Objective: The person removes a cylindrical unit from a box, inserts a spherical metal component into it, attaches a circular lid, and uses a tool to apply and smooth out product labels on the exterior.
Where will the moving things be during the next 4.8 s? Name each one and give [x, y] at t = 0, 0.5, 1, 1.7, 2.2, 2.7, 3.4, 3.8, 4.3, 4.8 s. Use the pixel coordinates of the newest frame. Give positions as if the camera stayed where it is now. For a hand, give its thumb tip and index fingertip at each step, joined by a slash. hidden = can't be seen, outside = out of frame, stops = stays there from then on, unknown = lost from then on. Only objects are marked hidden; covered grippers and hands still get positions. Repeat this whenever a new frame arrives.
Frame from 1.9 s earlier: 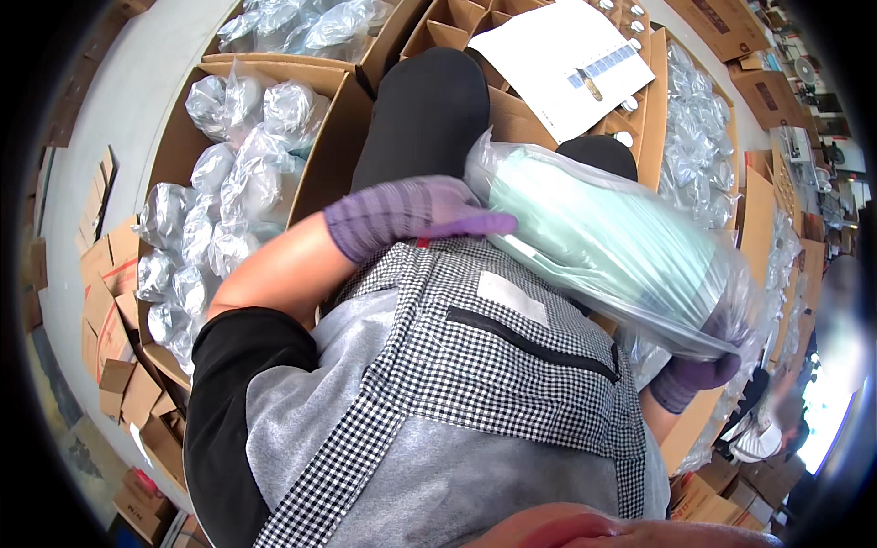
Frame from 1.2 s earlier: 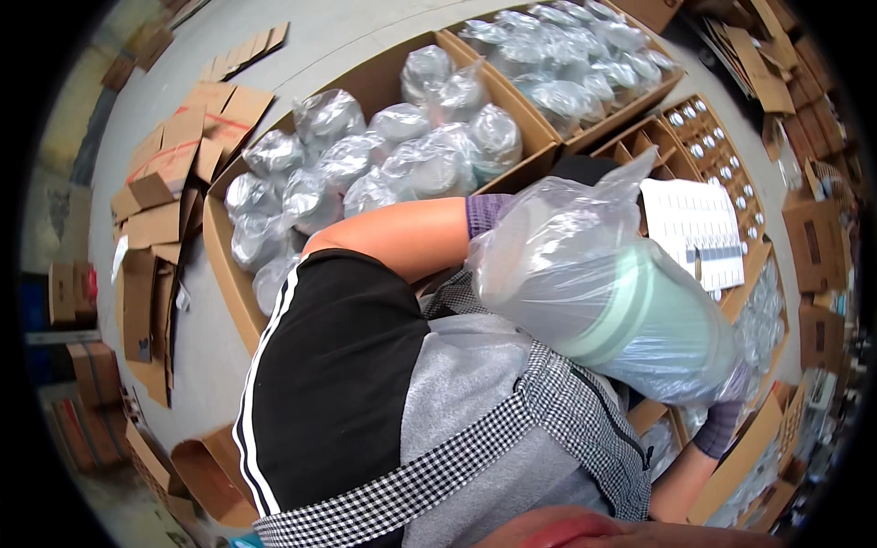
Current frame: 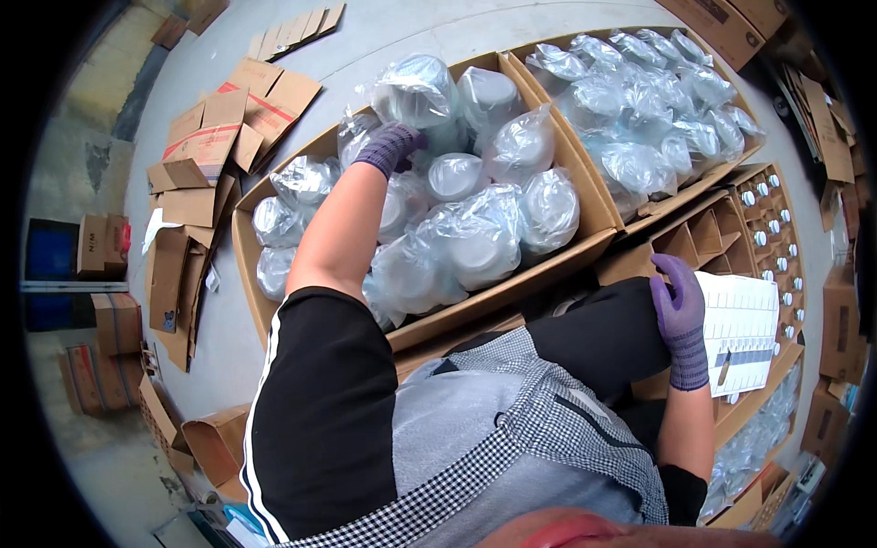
mint green thermos in plastic bag: [418, 101] [437, 120] [466, 112] [466, 112] hidden hidden hidden hidden hidden hidden
white thermos body with plastic bag: [486, 100] [486, 100] [486, 100] [469, 96] [604, 168] [700, 433] [702, 413] [710, 443] [719, 471] [702, 484]
round grey screw lid: hidden hidden hidden hidden hidden [754, 421] [762, 390] [749, 418] [748, 455] [743, 474]
left hand: [429, 141]/[417, 145] [425, 181]/[423, 174] [444, 149]/[435, 154] [487, 134]/[480, 126] [558, 204]/[578, 164] [705, 381]/[724, 370] [787, 378]/[767, 388] [748, 442]/[748, 429] [759, 468]/[748, 488] [717, 496]/[769, 482]
right hand: [659, 281]/[662, 261] [658, 294]/[662, 274] [650, 289]/[658, 268] [654, 296]/[662, 278] [789, 255]/[770, 218] [731, 466]/[753, 461] [633, 471]/[681, 445] [753, 445]/[762, 409] [756, 468]/[781, 416] [729, 521]/[783, 449]

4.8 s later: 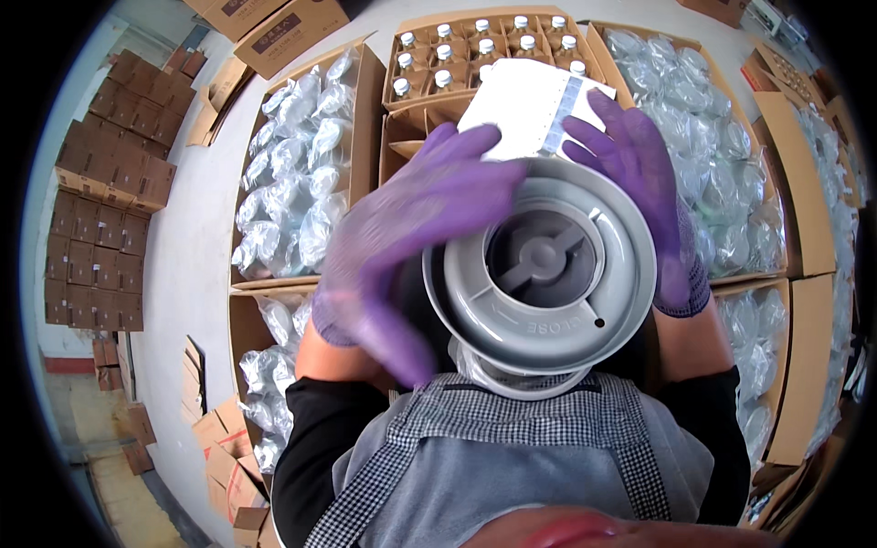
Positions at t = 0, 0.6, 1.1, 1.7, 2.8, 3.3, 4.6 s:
white thermos body with plastic bag: [532, 336] [541, 297] [541, 297] [541, 297] [541, 297] [541, 297] [510, 282]
round grey screw lid: [540, 260] [486, 67] [505, 108] [550, 99] [535, 163] hidden hidden
shiny silver flask liner: hidden hidden hidden hidden [621, 58] [561, 152] [503, 203]
left hand: [388, 413]/[489, 255] [505, 104]/[503, 71] [484, 110]/[516, 80] [553, 141]/[544, 77] [541, 45]/[571, 76] [514, 209]/[443, 39] [502, 258]/[499, 143]
right hand: [660, 277]/[585, 119] [514, 98]/[502, 46] [519, 143]/[528, 64] [531, 123]/[533, 77] [627, 87]/[627, 21] [675, 249]/[632, 81] [554, 168]/[525, 155]

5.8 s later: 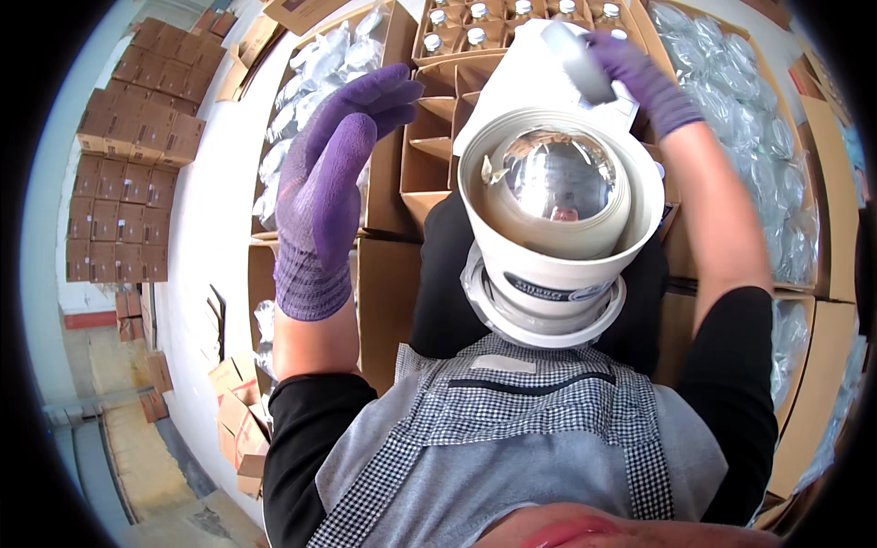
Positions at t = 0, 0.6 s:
round grey screw lid: [578, 63] [554, 143]
left hand: [368, 106]/[402, 64] [456, 164]/[481, 48]
right hand: [571, 68]/[567, 55] [582, 185]/[521, 92]

